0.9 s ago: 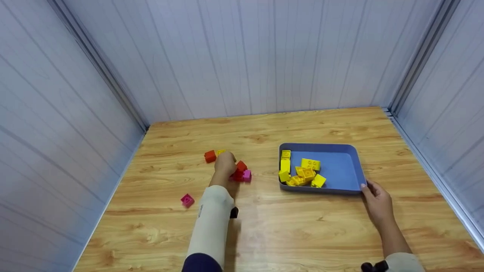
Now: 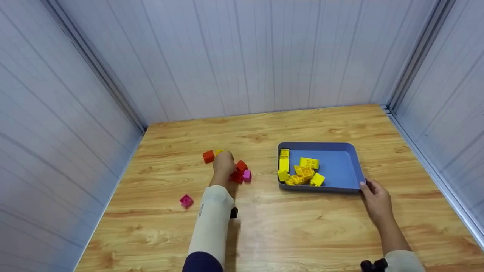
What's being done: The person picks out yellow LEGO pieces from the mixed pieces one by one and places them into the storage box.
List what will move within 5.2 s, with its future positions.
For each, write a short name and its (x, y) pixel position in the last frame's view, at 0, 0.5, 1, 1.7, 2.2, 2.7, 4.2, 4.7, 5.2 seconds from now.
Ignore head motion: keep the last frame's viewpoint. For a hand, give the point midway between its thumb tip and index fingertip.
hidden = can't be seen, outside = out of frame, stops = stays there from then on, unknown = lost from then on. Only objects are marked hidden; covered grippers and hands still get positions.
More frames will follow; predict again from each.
small yellow LEGO brick: hidden hidden (250, 163) (274, 178) (290, 180) stops
left hand: (230, 161) (234, 159) (250, 163) (275, 176) (285, 178) (285, 177) (219, 160) stops

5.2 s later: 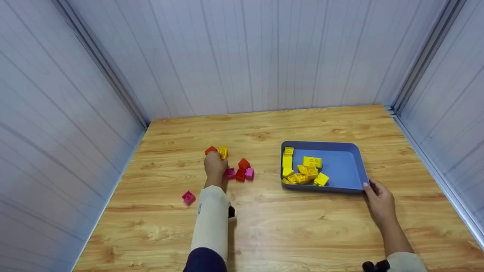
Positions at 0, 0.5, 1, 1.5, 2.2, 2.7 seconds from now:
long yellow LEGO brick: (222, 153) (227, 153) (236, 153) (249, 153) (281, 164) (293, 165)
left hand: (221, 159) (226, 158) (235, 159) (246, 159) (277, 170) (290, 172)

